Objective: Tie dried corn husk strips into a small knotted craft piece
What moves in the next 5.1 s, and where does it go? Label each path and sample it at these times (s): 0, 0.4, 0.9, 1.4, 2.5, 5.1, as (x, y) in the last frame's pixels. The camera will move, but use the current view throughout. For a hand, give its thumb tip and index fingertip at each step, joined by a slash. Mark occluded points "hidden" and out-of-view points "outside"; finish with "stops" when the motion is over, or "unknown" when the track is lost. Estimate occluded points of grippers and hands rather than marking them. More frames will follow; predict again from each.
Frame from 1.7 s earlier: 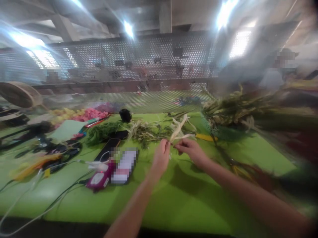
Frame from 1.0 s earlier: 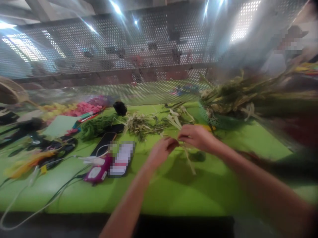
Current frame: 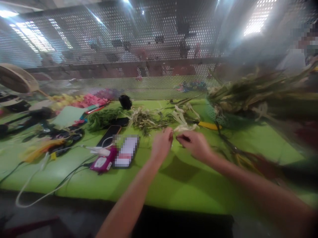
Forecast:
pale corn husk strip bundle: (181, 130) (191, 143) (183, 124) (173, 125) (181, 139) hidden
left hand: (172, 133)/(173, 135) (180, 142)/(184, 143) (173, 129)/(171, 132) (167, 130)/(168, 131) (177, 140)/(181, 141) unknown
right hand: (179, 138)/(179, 141) (188, 131)/(187, 134) (179, 139)/(179, 139) (173, 141)/(171, 140) (183, 132)/(183, 134) unknown

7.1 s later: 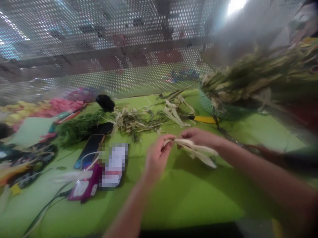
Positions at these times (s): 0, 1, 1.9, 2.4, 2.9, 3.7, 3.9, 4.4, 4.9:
pale corn husk strip bundle: (190, 147) (166, 129) (173, 136) (184, 145) (189, 146) (172, 125) (172, 125) (176, 126) (175, 131)
left hand: (173, 143)/(176, 140) (161, 134)/(161, 137) (167, 139)/(168, 141) (177, 146)/(179, 146) (176, 145)/(178, 142) (167, 136)/(166, 139) (166, 136)/(166, 139) (171, 137)/(170, 141) (172, 141)/(173, 140)
right hand: (178, 146)/(179, 148) (174, 150)/(173, 155) (169, 145)/(174, 149) (177, 136)/(177, 139) (178, 132)/(180, 136) (171, 145)/(173, 142) (173, 144)/(172, 138) (172, 144)/(174, 143) (175, 141)/(173, 144)

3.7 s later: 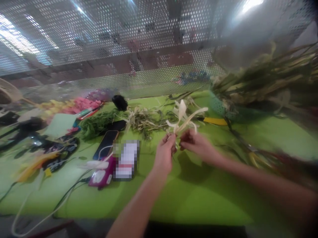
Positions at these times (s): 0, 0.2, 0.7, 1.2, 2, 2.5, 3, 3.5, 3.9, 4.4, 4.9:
pale corn husk strip bundle: (182, 124) (181, 124) (185, 125) (185, 130) (189, 136) (191, 138) (185, 139) (182, 144) (182, 146) (184, 147) (185, 149)
left hand: (177, 134)/(175, 138) (176, 134)/(176, 137) (181, 136)/(180, 140) (181, 139)/(182, 139) (180, 141)/(180, 142) (191, 146)/(193, 152) (177, 137)/(178, 141) (180, 138)/(180, 141) (181, 139)/(181, 142) (184, 143)/(184, 143) (188, 145)/(186, 146)
right hand: (181, 143)/(182, 141) (182, 143)/(182, 137) (181, 142)/(183, 142) (184, 140)/(182, 142) (189, 133)/(190, 134) (192, 129)/(194, 129) (187, 134)/(189, 134) (181, 141)/(186, 142) (183, 143)/(186, 142) (186, 141)/(188, 139) (184, 139)/(185, 136)

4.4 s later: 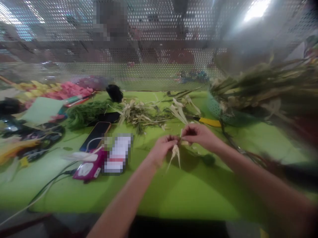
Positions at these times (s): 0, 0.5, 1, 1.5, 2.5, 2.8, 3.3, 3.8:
pale corn husk strip bundle: (178, 144) (180, 147) (179, 141) (178, 140) (179, 138) stops
right hand: (181, 139)/(184, 137) (180, 137)/(181, 134) (183, 140)/(183, 142) (182, 142)/(181, 143) (180, 138)/(179, 138) (179, 142)/(177, 139) (184, 136)/(182, 136) (181, 137)/(180, 138)

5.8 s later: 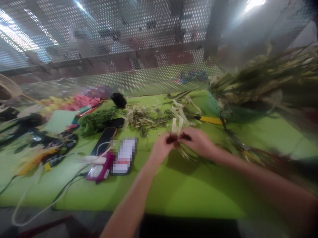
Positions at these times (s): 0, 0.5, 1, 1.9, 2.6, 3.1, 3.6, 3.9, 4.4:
left hand: (179, 143)/(179, 140) (178, 140)/(176, 140) (176, 141)/(174, 139) (175, 140)/(178, 137) (176, 138)/(179, 138) (172, 135)/(171, 136) (174, 134)/(172, 135) (179, 140)/(178, 138) (175, 136)/(175, 137)
right hand: (180, 140)/(181, 142) (182, 137)/(179, 139) (181, 142)/(179, 143) (181, 140)/(179, 142) (179, 139)/(178, 139) (185, 135)/(185, 136) (186, 137)/(184, 137) (184, 137)/(185, 136) (181, 138)/(180, 137)

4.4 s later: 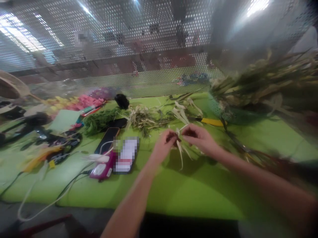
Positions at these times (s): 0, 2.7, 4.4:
pale corn husk strip bundle: (179, 138) (184, 141) (178, 147)
yellow-handled scissors: (248, 154) (214, 152) (252, 156)
left hand: (177, 137)/(177, 138) (183, 138)/(182, 140) (172, 158)/(172, 158)
right hand: (182, 138)/(182, 137) (218, 159)/(211, 149) (252, 155)/(245, 149)

